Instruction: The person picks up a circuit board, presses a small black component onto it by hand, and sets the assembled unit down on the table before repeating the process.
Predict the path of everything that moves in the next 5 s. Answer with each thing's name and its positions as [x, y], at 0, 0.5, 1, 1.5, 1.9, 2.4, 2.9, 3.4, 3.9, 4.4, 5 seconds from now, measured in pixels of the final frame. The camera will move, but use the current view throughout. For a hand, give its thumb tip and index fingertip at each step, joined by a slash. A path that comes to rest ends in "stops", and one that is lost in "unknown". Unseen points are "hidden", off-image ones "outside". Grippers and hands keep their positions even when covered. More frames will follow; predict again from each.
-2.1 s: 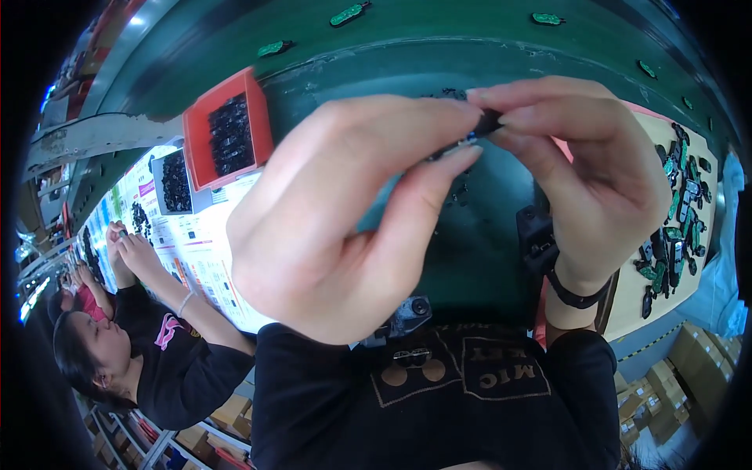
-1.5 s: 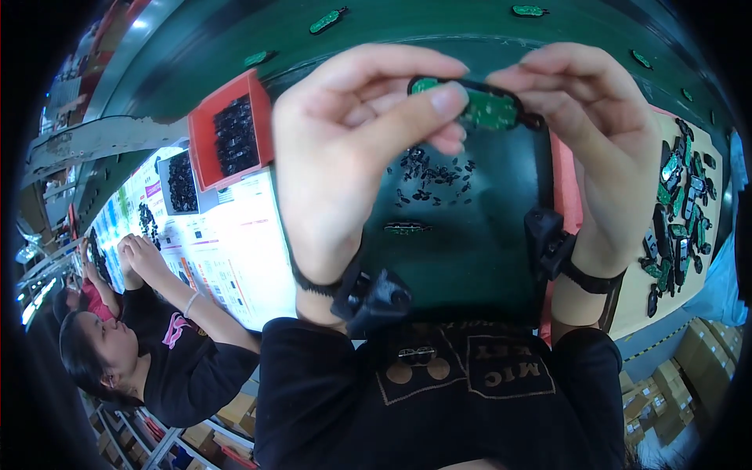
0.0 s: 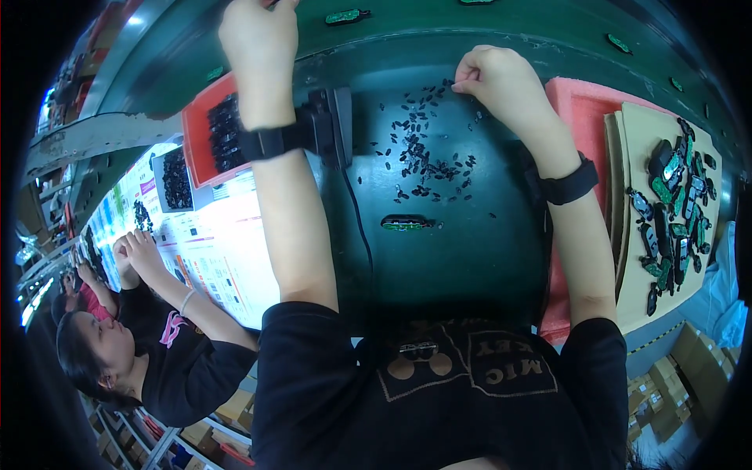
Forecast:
green circuit board in black shell: hidden [379, 81] [430, 91] [449, 118] [491, 112] [469, 107] [416, 8] [380, 11] stops
green circuit board in black shell: [476, 1] [476, 1] [476, 1] [476, 1] [476, 1] [476, 1] outside [338, 7] [300, 12] [401, 88] [434, 90]
small black component: hidden [510, 68] [554, 89] hidden hidden hidden hidden hidden hidden hidden hidden
small black component: hidden hidden hidden hidden hidden hidden hidden hidden hidden [520, 56] [547, 77]
left hand: outside [389, 85]/[372, 46] [424, 107]/[405, 63] [442, 134]/[429, 79] [445, 142]/[452, 94] [455, 99]/[454, 70] [407, 8]/[402, 7] [335, 15]/[318, 14] [325, 14]/[320, 9] [401, 92]/[397, 63] [418, 95]/[433, 56]
right hand: [465, 83]/[470, 78] [518, 73]/[509, 65] [561, 100]/[552, 82] [522, 128]/[519, 115] [519, 146]/[539, 99] [548, 98]/[529, 40] [479, 70]/[476, 61] [451, 75]/[448, 65] [456, 69]/[457, 66] [538, 59]/[510, 42] [562, 84]/[550, 70]

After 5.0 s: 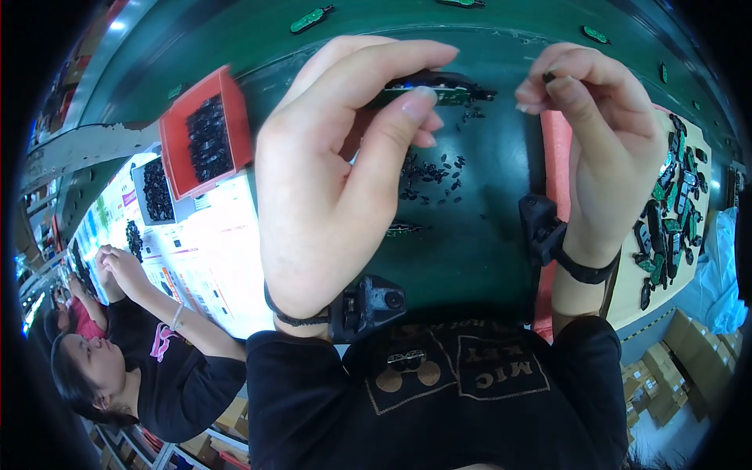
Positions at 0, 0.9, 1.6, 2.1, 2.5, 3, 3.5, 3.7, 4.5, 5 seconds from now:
green circuit board in black shell: [432, 90] [487, 130] [496, 140] [475, 134] [494, 122] [528, 124] [443, 115] [349, 80] stops
green circuit board in black shell: [461, 2] [461, 2] [461, 2] [461, 2] [461, 2] [461, 2] [461, 2] [461, 2] [294, 17] [521, 111]
small black component: [549, 78] [531, 125] hidden hidden hidden hidden hidden hidden hidden hidden
left hand: [416, 96]/[431, 54] [475, 148]/[475, 83] [476, 160]/[484, 92] [455, 150]/[459, 88] [450, 150]/[455, 87] [464, 155]/[484, 100] [443, 120]/[438, 83] [353, 76]/[353, 64] [294, 19]/[284, 20] [450, 131]/[437, 79]
right hand: [565, 86]/[552, 71] [541, 119]/[541, 100] [539, 134]/[568, 118] [528, 131]/[536, 107] [536, 123]/[541, 108] [533, 139]/[555, 121] [500, 113]/[499, 92] [477, 73]/[470, 62] [513, 57]/[501, 42] [551, 133]/[554, 111]

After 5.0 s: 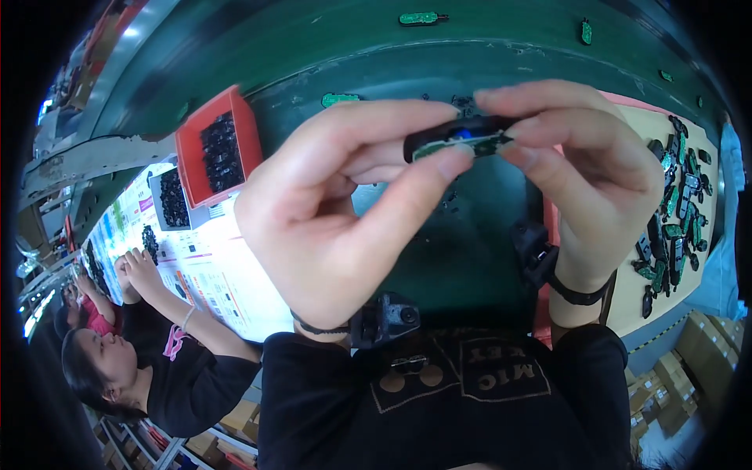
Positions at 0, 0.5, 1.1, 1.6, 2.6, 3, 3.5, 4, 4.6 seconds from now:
green circuit board in black shell: [461, 140] [450, 164] [453, 148] [418, 26] [370, 34] stops
green circuit board in black shell: [421, 19] [421, 19] [421, 19] [358, 24] [325, 31] [303, 33] [324, 70] [353, 80] [428, 122]
left hand: [427, 153]/[415, 106] [435, 186]/[427, 135] [446, 148]/[446, 103] [407, 20]/[408, 19] [330, 35]/[308, 31] [320, 36]/[296, 31] [338, 75]/[326, 54] [357, 83]/[354, 52] [409, 129]/[409, 84]
right hand: [524, 148]/[523, 127] [517, 170]/[524, 144] [541, 165]/[533, 60] [477, 85]/[470, 73] [489, 100]/[482, 93] [486, 89]/[480, 81] [483, 89]/[481, 86] [482, 86]/[483, 85] [525, 102]/[515, 92]

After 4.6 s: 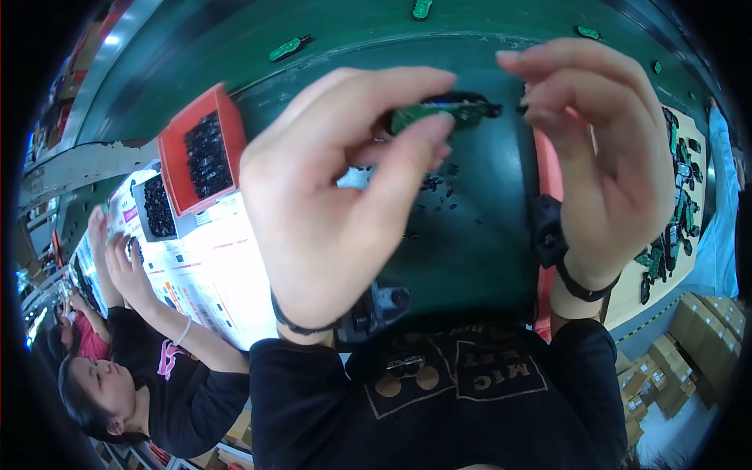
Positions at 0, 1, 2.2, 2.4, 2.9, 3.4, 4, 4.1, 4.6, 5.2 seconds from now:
green circuit board in black shell: [441, 114] [519, 140] [531, 187] [526, 179] [538, 184] [518, 148] [476, 99] [415, 46] [335, 34] [335, 34]
left hand: [417, 121]/[416, 74] [449, 191]/[472, 141] [470, 194]/[470, 133] [469, 180]/[475, 127] [480, 183]/[482, 131] [475, 157]/[472, 113] [443, 91]/[440, 63] [399, 43]/[398, 30] [281, 18]/[262, 12] [239, 50]/[234, 53]
right hand: [538, 95]/[530, 84] [532, 150]/[536, 144] [546, 148]/[532, 133] [533, 149]/[517, 130] [547, 150]/[521, 125] [538, 123]/[508, 100] [538, 73]/[499, 49] [530, 57]/[507, 35] [452, 71]/[444, 59] [413, 87]/[411, 80]

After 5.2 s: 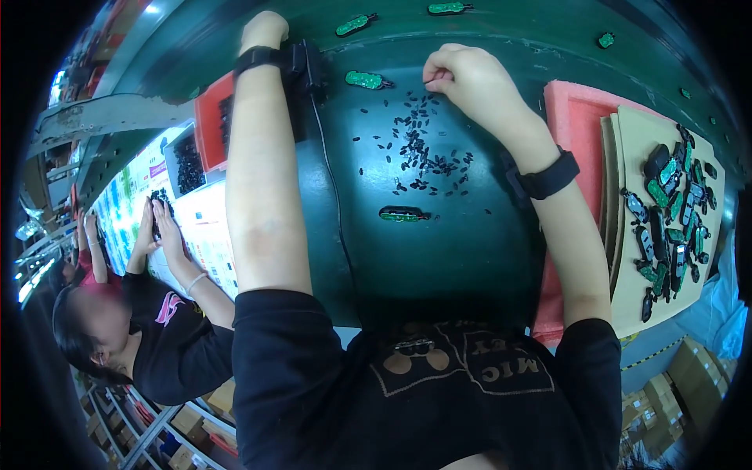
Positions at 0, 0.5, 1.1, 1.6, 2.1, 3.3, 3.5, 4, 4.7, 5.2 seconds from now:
green circuit board in black shell: hidden hidden [416, 89] [427, 114] [449, 113] [389, 20] stops
green circuit board in black shell: [448, 8] [448, 8] [448, 8] [448, 8] [448, 8] [326, 23] [318, 26] [343, 36] [401, 110] [435, 103]
left hand: [279, 32]/[274, 34] outside [403, 98]/[403, 58] [410, 120]/[408, 74] [437, 119]/[433, 77] [327, 21]/[316, 10] [313, 32]/[295, 23] [356, 38]/[343, 16] [400, 130]/[385, 84] [418, 143]/[406, 101]
right hand: [436, 81]/[436, 75] [435, 81]/[435, 78] [487, 88]/[489, 66] [481, 113]/[488, 84] [524, 122]/[520, 73] [445, 101]/[443, 92] [443, 99]/[443, 93] [457, 79]/[454, 76] [473, 106]/[461, 90] [487, 113]/[478, 92]

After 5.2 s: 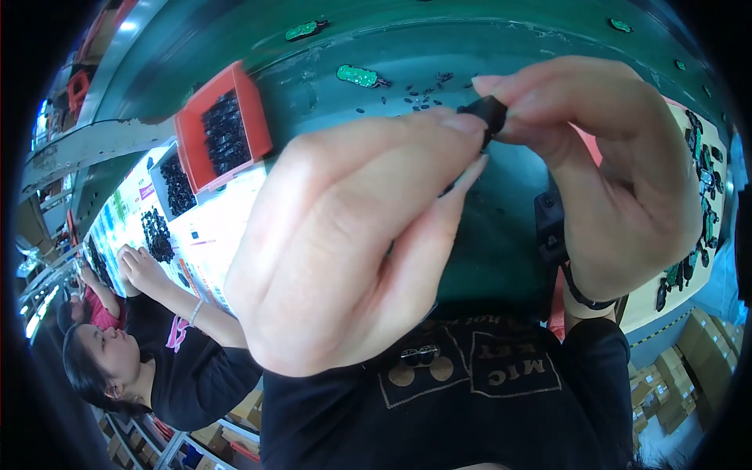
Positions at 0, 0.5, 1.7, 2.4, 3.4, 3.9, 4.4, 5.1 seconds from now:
green circuit board in black shell: [479, 122] [463, 160] [438, 140] [470, 134] [399, 4] [365, 13] stops
green circuit board in black shell: outside outside outside outside outside hidden hidden [452, 49]
left hand: [442, 161]/[435, 116] [435, 173]/[419, 113] [436, 167]/[410, 101] [446, 167]/[421, 106] [386, 3]/outside [282, 8]/[266, 13] outside [436, 48]/[456, 38]
right hand: [525, 122]/[521, 100] [517, 138]/[518, 116] [514, 132]/[511, 102] [513, 130]/[523, 88] [525, 36]/[515, 10] [482, 73]/[476, 59] [449, 125]/[447, 118] [559, 35]/[550, 24]

